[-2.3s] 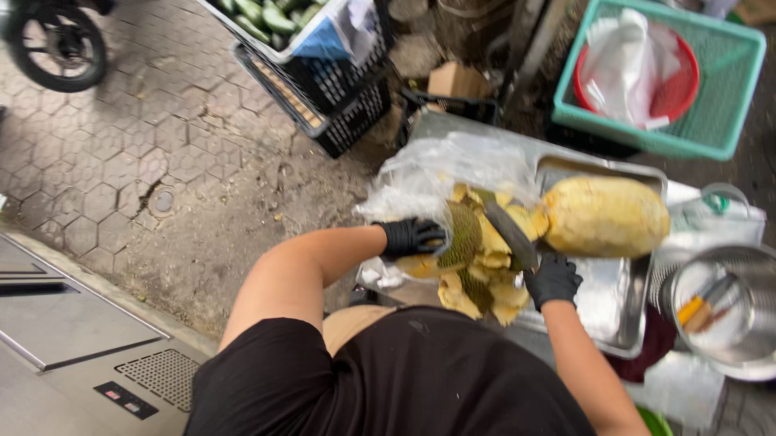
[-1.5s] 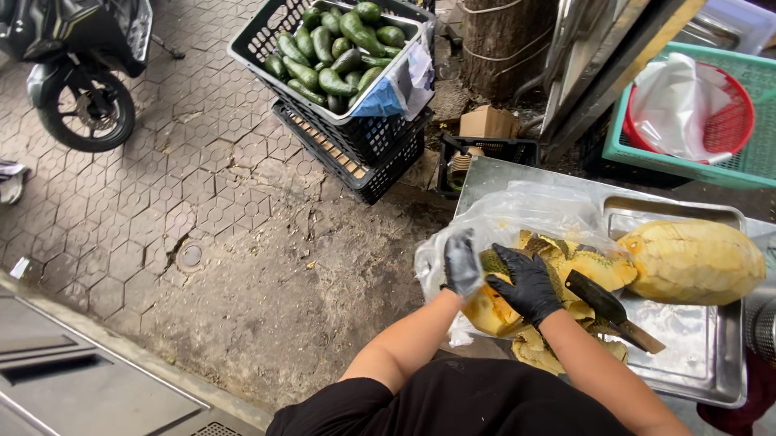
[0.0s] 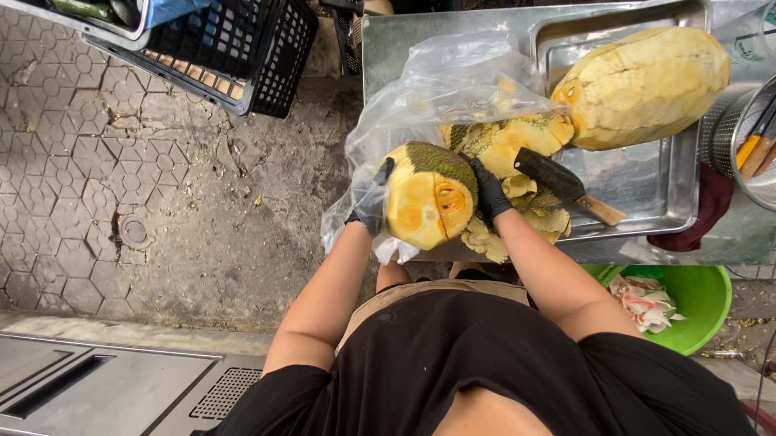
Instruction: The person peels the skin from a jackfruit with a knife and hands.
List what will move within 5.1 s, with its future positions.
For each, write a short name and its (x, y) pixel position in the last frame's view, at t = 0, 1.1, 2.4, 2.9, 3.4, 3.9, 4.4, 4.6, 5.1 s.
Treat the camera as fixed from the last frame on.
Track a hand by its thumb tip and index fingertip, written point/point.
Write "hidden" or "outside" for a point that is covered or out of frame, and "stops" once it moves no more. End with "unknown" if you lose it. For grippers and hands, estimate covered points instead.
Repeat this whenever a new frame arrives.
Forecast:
partly peeled jackfruit: (429, 194) (432, 167) (436, 170) (425, 160) (445, 160) (439, 164) (438, 167) (441, 178) (440, 173)
large wooden-handled knife: (565, 185) (565, 185) (569, 181) (576, 186) (470, 207) (461, 163) (463, 152) (475, 195) (472, 198)
clear plastic bag: (358, 212) (373, 216) (351, 147) (331, 175) (360, 150) (351, 165) (346, 177) stops
left hand: (390, 159)/(392, 164) (435, 193)/(398, 173) (415, 172)/(426, 135) (382, 170)/(394, 133) (415, 162)/(426, 122) (401, 173)/(414, 132) (414, 187)/(423, 146) (411, 182)/(423, 144) (433, 220)/(416, 147)
right hand: (471, 156)/(456, 153) (487, 150)/(479, 134) (583, 199)/(608, 169) (590, 223)/(604, 211) (469, 252)/(472, 249) (460, 210)/(466, 214) (459, 202)/(464, 212) (467, 232)/(467, 235) (473, 231)/(477, 238)

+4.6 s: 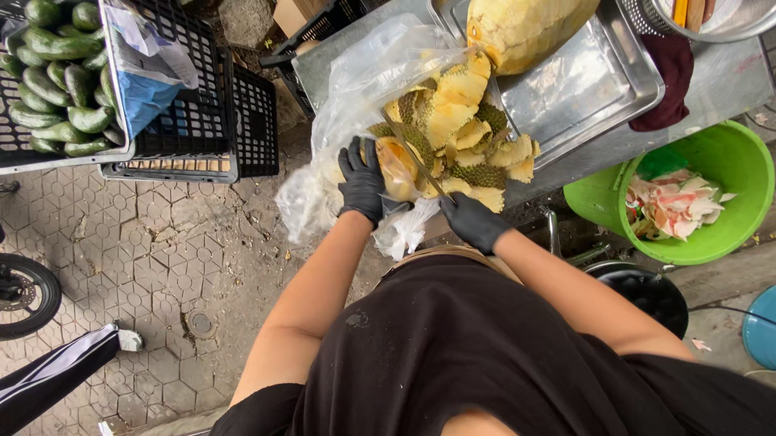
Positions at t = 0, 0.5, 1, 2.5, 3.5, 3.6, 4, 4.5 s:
partly peeled jackfruit: (398, 160) (390, 156) (388, 156) (378, 164) stops
large wooden-handled knife: (417, 160) (416, 164) (425, 165) (406, 142) (430, 157) (408, 168) (403, 185) (404, 172)
clear plastic bag: (315, 197) (311, 200) (309, 197) (300, 209) stops
left hand: (373, 176)/(365, 138) (404, 201)/(357, 143) (401, 196)/(358, 139) (367, 186)/(342, 144) (378, 203)/(340, 157) (394, 204)/(340, 149) (392, 200)/(337, 144) (389, 202)/(343, 147)
right hand: (434, 197)/(441, 201) (438, 194)/(451, 200) (445, 194)/(461, 205) (419, 154)/(430, 182) (448, 174)/(447, 205) (442, 212)/(442, 221) (431, 232)/(434, 228) (420, 214)/(431, 217)

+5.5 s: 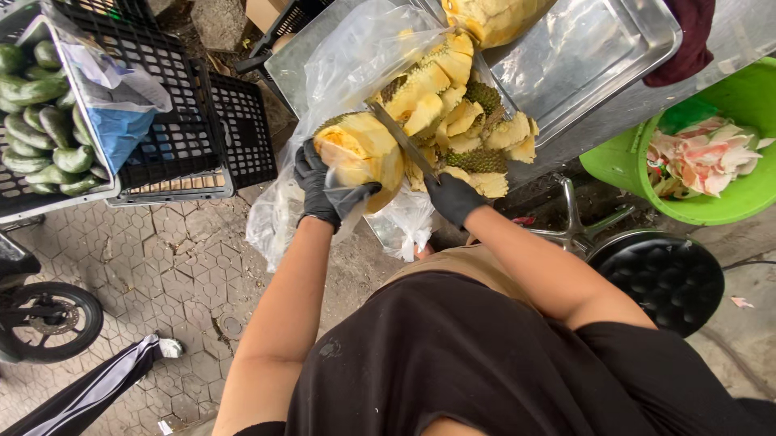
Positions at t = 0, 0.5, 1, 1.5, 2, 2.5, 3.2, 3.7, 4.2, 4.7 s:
partly peeled jackfruit: (359, 157) (360, 154) (361, 152) (358, 150) (351, 159) (346, 174) (348, 170) (353, 168) (353, 167) (359, 169)
large wooden-handled knife: (406, 143) (397, 137) (399, 133) (405, 138) (419, 153) (397, 156) (381, 135) (399, 143) (407, 148) (416, 153)
clear plastic bag: (284, 214) (285, 212) (285, 214) (281, 214) (281, 222) (278, 230) stops
left hand: (379, 190)/(309, 141) (381, 191)/(309, 141) (382, 186)/(311, 139) (376, 192)/(312, 140) (362, 200)/(300, 152) (317, 198)/(329, 184) (294, 192)/(327, 177) (295, 178)/(324, 177) (290, 176)/(329, 171) (367, 221)/(302, 164)
right hand: (428, 178)/(440, 188) (419, 176)/(430, 190) (417, 151)/(425, 170) (425, 157)/(430, 183) (440, 170)/(440, 194) (434, 185)/(439, 193) (397, 144)/(417, 174) (404, 141)/(418, 174) (424, 154)/(441, 185) (433, 158)/(446, 188)

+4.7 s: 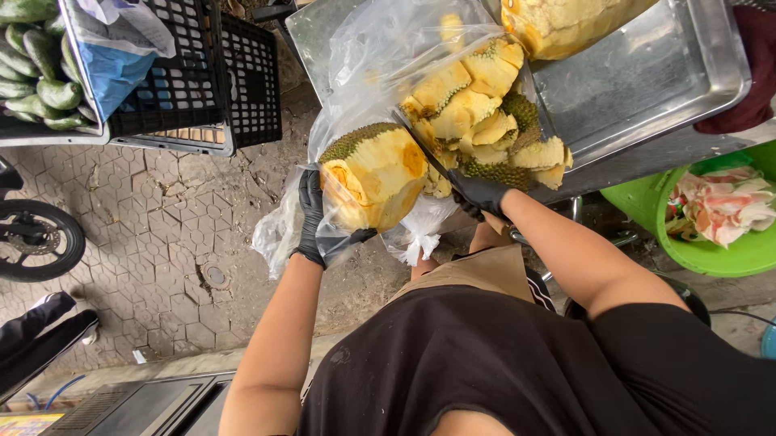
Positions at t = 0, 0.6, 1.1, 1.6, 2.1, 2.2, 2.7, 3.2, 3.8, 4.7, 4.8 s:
partly peeled jackfruit: (373, 177) (358, 174) (349, 176) (351, 176) (359, 176) (360, 174) (358, 175) (355, 179) (374, 175) (394, 178) (395, 169)
large wooden-handled knife: (432, 159) (415, 147) (408, 178) (399, 155) (417, 165) (415, 159) (415, 171) (418, 194) (442, 153) (424, 166) (429, 160)
clear plastic bag: (286, 230) (278, 232) (290, 237) (292, 238) (299, 238) (299, 237) (295, 239) (283, 232) (275, 208) (313, 197) (323, 190)
left hand: (374, 232)/(314, 164) (361, 228)/(313, 173) (356, 221)/(316, 176) (357, 219)/(303, 179) (371, 224)/(317, 179) (373, 223)/(310, 179) (369, 230)/(315, 180) (358, 228)/(303, 174) (339, 173)/(333, 146) (333, 160)/(369, 144) (337, 163)/(355, 149)
right hand: (449, 167)/(457, 200) (416, 141)/(420, 174) (435, 226)/(437, 229) (423, 187)/(428, 203) (435, 185)/(439, 215) (427, 170)/(431, 200) (425, 175)/(426, 205) (424, 196)/(426, 225) (465, 191)/(462, 199) (468, 215)/(473, 210) (467, 212)/(471, 207)

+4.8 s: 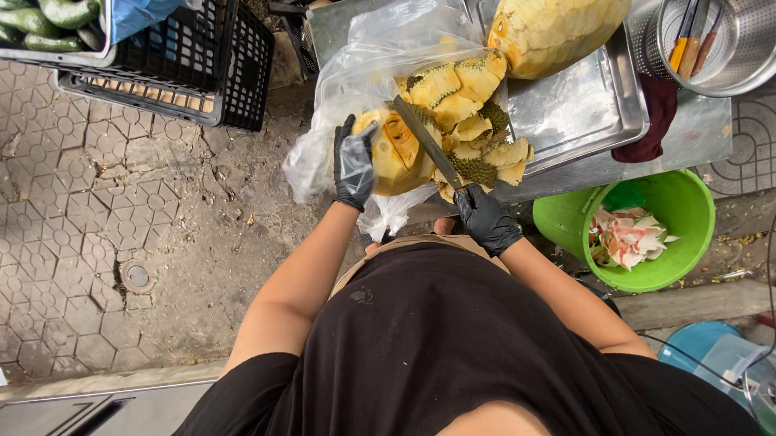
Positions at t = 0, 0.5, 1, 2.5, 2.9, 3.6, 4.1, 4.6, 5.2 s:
large wooden-handled knife: (430, 145) (436, 138) (438, 146) (422, 165) (388, 129) (402, 133) (406, 124) (421, 147) (426, 155)
clear plastic bag: (321, 157) (321, 163) (322, 167) (320, 181) (318, 181) (323, 193) (318, 199) stops
left hand: (343, 132)/(360, 126) (352, 154)/(346, 120) (348, 126)/(351, 143) (396, 200)/(353, 134) (400, 188)/(351, 138) (406, 192)/(343, 143) (394, 203)/(361, 155) (341, 152)/(347, 147) (335, 150)/(348, 148)
right hand: (457, 196)/(460, 195) (467, 188)/(468, 190) (471, 192)/(467, 196) (455, 207)/(465, 205) (419, 164)/(432, 169) (427, 165)/(439, 178) (427, 155)/(437, 170) (442, 171)/(451, 195) (438, 170)/(441, 197)

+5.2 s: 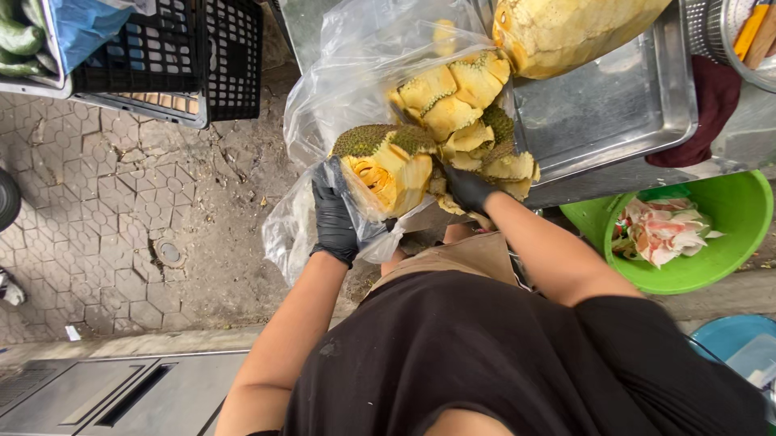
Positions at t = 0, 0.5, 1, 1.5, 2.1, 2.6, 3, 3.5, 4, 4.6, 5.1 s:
partly peeled jackfruit: (382, 170) (377, 163) (355, 171) (363, 167) (370, 164) (359, 157) (351, 152) (399, 147) (392, 160) (380, 156) (383, 153)
large wooden-handled knife: (430, 148) (442, 145) (425, 166) (403, 127) (416, 132) (413, 149) (414, 169) (451, 132) (376, 53) (368, 70) (421, 164)
clear plastic bag: (302, 219) (300, 210) (299, 216) (301, 212) (295, 207) (289, 201) (285, 199) (296, 135) (306, 151) (311, 200) (311, 199)
left hand: (322, 169)/(340, 157) (306, 159)/(360, 152) (331, 203)/(332, 175) (295, 178)/(335, 173) (289, 163)/(341, 160) (280, 163)/(331, 155) (278, 159)/(314, 150) (383, 180)/(380, 97) (381, 193)/(404, 163) (390, 195)/(354, 128) (394, 167)/(339, 131)
right hand: (444, 165)/(447, 193) (470, 180)/(463, 194) (451, 204)/(453, 210) (426, 156)/(434, 177) (429, 150)/(437, 182) (433, 168)/(431, 195) (426, 178)/(426, 203) (478, 179)/(472, 200) (400, 123)/(405, 106) (401, 131)/(409, 118) (460, 216)/(463, 213)

